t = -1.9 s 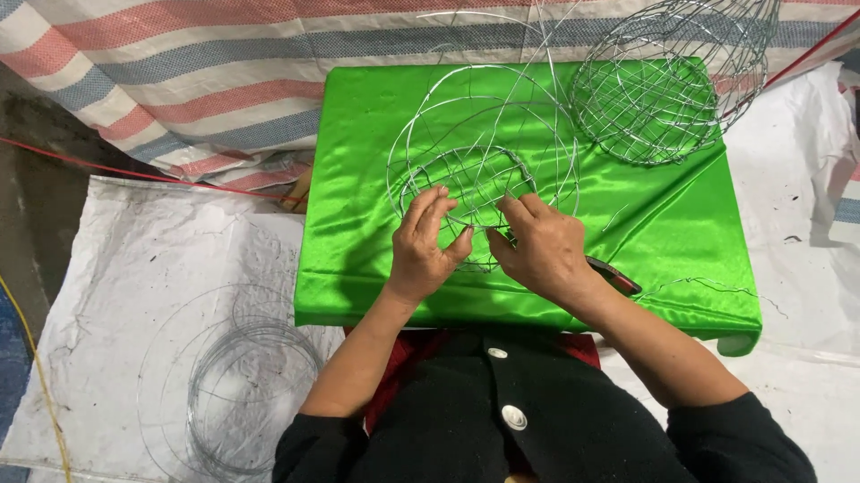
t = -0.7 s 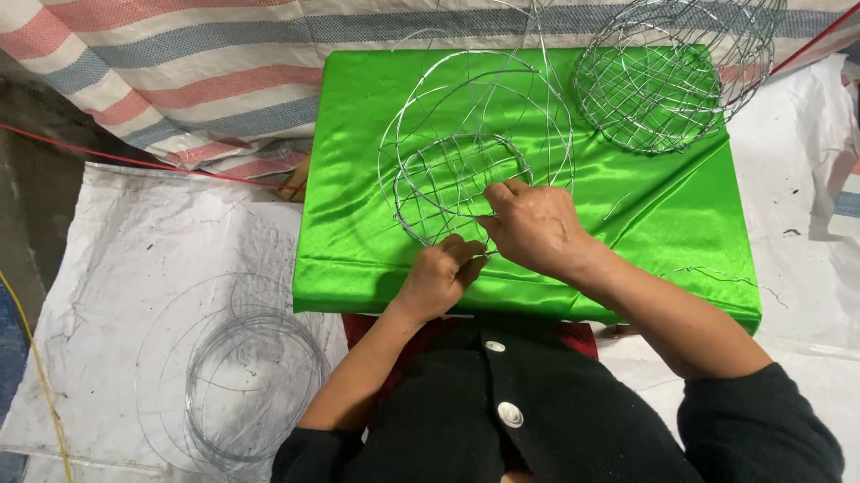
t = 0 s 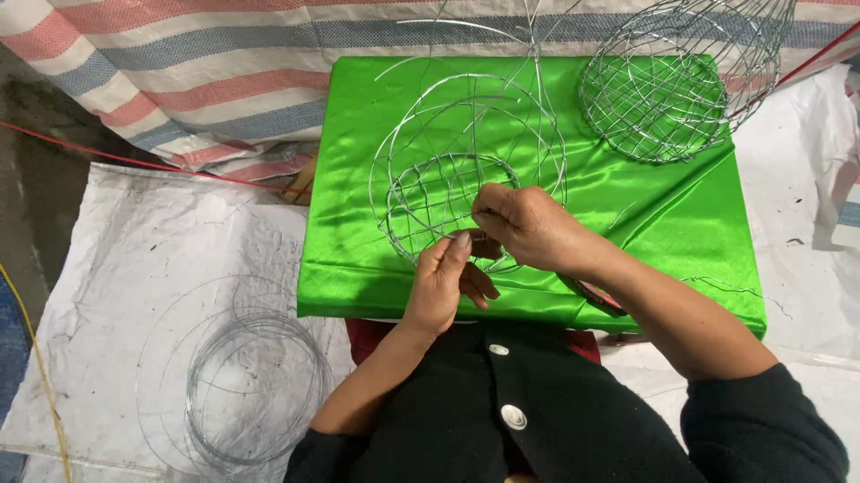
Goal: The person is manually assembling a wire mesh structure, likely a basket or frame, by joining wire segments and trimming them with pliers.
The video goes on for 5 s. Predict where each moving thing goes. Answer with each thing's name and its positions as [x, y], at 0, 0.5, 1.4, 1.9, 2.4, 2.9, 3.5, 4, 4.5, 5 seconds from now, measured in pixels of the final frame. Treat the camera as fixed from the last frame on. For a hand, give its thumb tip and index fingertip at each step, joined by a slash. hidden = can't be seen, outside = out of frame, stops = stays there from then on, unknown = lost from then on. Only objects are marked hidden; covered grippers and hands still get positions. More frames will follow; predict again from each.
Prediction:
unfinished wire basket frame: [465, 172] [465, 171] [468, 170] [470, 165] [469, 166] [465, 159] [449, 138] [463, 137] [463, 132] [462, 130]
red-handled pliers: [591, 294] [591, 294] [568, 257] [570, 252] [610, 267] [577, 295] [564, 279] [534, 261] [535, 246] [528, 237]
left hand: [466, 236]/[492, 236] [468, 237]/[486, 246] [469, 242]/[482, 245] [463, 234]/[480, 243] [465, 234]/[477, 245] [456, 238]/[467, 244] [437, 201]/[448, 205] [456, 201]/[471, 209] [450, 202]/[471, 208] [448, 202]/[468, 205]
right hand: [478, 222]/[475, 227] [473, 225]/[476, 226] [581, 299]/[597, 276] [570, 281]/[590, 270] [649, 313]/[614, 284] [649, 346]/[605, 331] [632, 345]/[602, 315] [582, 342]/[563, 326] [539, 304]/[546, 300] [527, 292]/[543, 292]

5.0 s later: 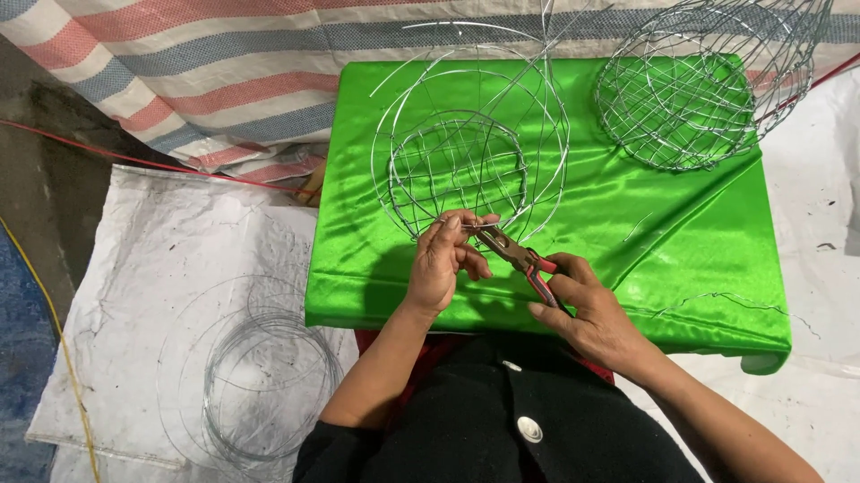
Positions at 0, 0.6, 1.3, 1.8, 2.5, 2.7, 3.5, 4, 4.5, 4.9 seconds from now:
right hand: [532, 312]/[549, 311] [527, 311]/[545, 311] [525, 311]/[543, 307] [518, 307]/[537, 307] [514, 303]/[537, 308] [513, 303]/[536, 308] [516, 298]/[539, 302] [508, 303]/[537, 301] [506, 300]/[534, 301] [508, 297]/[529, 293]

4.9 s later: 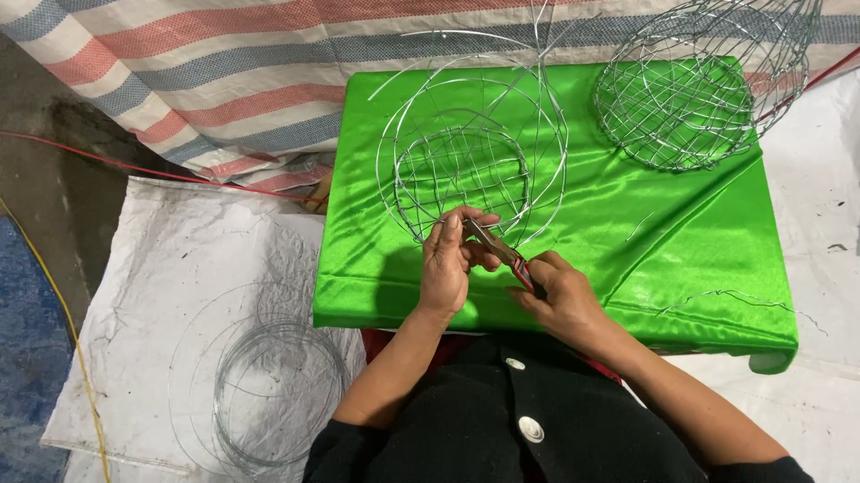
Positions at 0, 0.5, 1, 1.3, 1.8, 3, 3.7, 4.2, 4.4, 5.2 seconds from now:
left hand: [450, 218]/[476, 212] [452, 232]/[466, 218] [453, 218]/[468, 212] [454, 218]/[460, 201] [459, 220]/[457, 200] [457, 221]/[454, 199] stops
right hand: [512, 296]/[534, 292] [526, 301]/[546, 295] [525, 314]/[543, 305] [517, 311]/[538, 306] [515, 304]/[537, 302] [514, 299]/[542, 299] [513, 300]/[538, 299] [509, 292]/[536, 291] [508, 293]/[532, 289] [521, 294]/[542, 285]

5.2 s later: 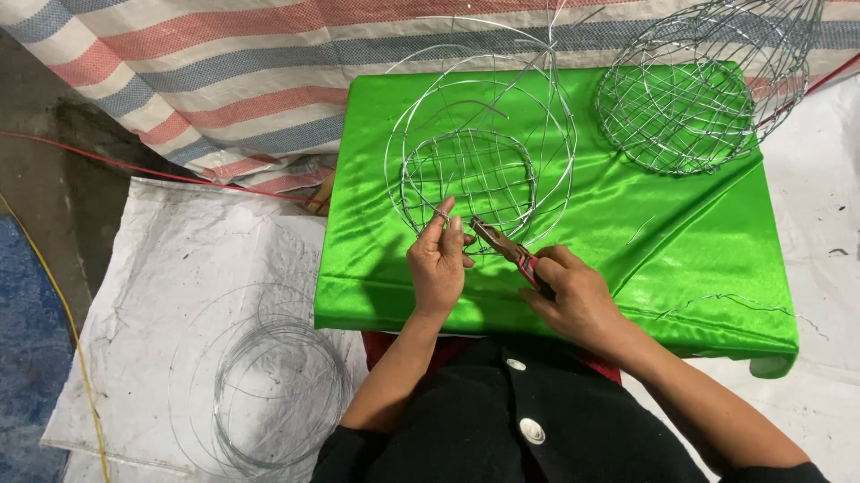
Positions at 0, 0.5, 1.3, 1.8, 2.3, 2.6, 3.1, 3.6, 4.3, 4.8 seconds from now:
red-handled pliers: [525, 262] [526, 265] [582, 272] [581, 277] [581, 282] [581, 282] [581, 282] [581, 282] [585, 275] [616, 276]
left hand: [458, 222]/[452, 198] [456, 223]/[452, 198] [472, 215]/[490, 218] [470, 208]/[492, 220] [473, 206]/[490, 224] [468, 213]/[482, 225] [467, 210]/[483, 219] [458, 208]/[486, 209] [487, 168]/[478, 162] [496, 144]/[488, 147]
right hand: [522, 296]/[543, 287] [532, 297]/[545, 286] [587, 303]/[604, 284] [480, 215]/[486, 212] [482, 196]/[482, 201] [471, 184]/[475, 192] [480, 163]/[474, 165] [496, 173]/[496, 163] [586, 312]/[603, 290] [631, 291]/[637, 298]

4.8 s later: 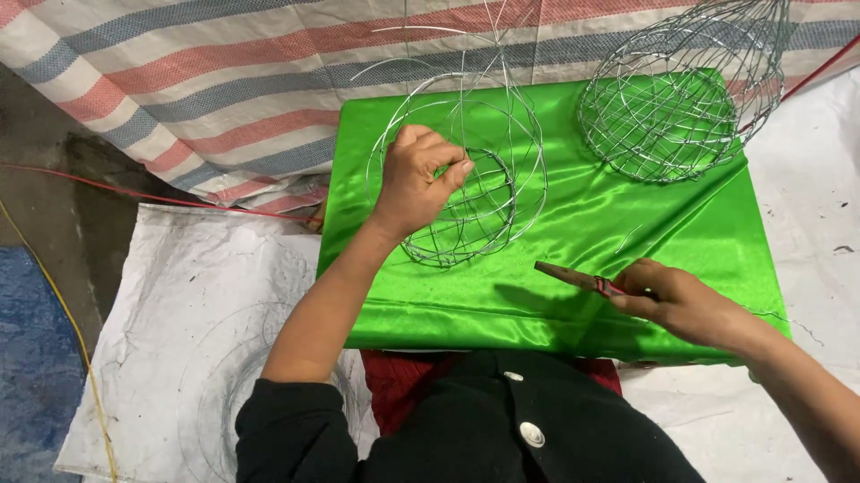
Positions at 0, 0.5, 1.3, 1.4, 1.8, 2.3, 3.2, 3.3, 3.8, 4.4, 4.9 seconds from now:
unfinished wire basket frame: [460, 177] [451, 135] [440, 154] [439, 153] [440, 160] [444, 161] [445, 163] [444, 162] [447, 165] [460, 171] [465, 170]
red-handled pliers: [601, 286] [556, 272] [497, 296] [491, 299] [482, 302] [478, 304] [482, 306] [479, 306] [474, 310] [472, 312] [484, 307]
left hand: [470, 164]/[464, 167] [416, 113]/[422, 131] [376, 210]/[390, 217] [374, 214]/[388, 219] [368, 227]/[385, 229] [369, 223]/[387, 231] [368, 223]/[388, 235] [366, 223]/[386, 235] [368, 223]/[389, 236] [368, 218]/[383, 228] [376, 207]/[394, 221]
right hand: [616, 300]/[623, 308] [579, 319]/[562, 300] [539, 301]/[502, 300] [534, 303]/[501, 305] [522, 306]/[501, 312] [513, 311]/[493, 313] [501, 313]/[485, 310] [508, 308]/[479, 311] [496, 306]/[483, 325] [491, 314]/[471, 328] [504, 300]/[489, 317]

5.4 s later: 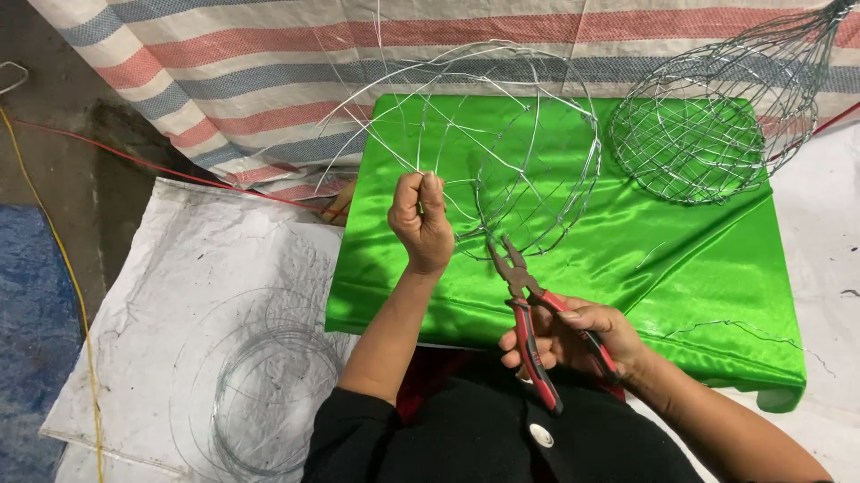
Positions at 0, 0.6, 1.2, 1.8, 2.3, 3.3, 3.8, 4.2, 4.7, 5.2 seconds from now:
unfinished wire basket frame: [511, 161] [511, 156] [545, 169] [549, 168] [545, 168] [474, 188] [475, 190] [462, 191] stops
red-handled pliers: [535, 303] [542, 297] [567, 295] [561, 290] [558, 286] [593, 285] [592, 304] stops
left hand: [429, 178]/[441, 193] [441, 162]/[450, 173] [489, 181]/[489, 189] [482, 189]/[484, 200] [468, 188]/[472, 204] [462, 190]/[479, 175] [448, 176]/[448, 140] [396, 144]/[401, 146] [409, 144]/[405, 150] [368, 136]/[382, 135]
right hand: [571, 317]/[549, 326] [568, 318]/[552, 317] [598, 320]/[582, 320] [579, 301]/[553, 307] [580, 300]/[550, 307] [583, 308]/[601, 296] [531, 243]/[524, 208] [496, 239]/[494, 212] [494, 234]/[492, 187] [486, 219]/[468, 177]

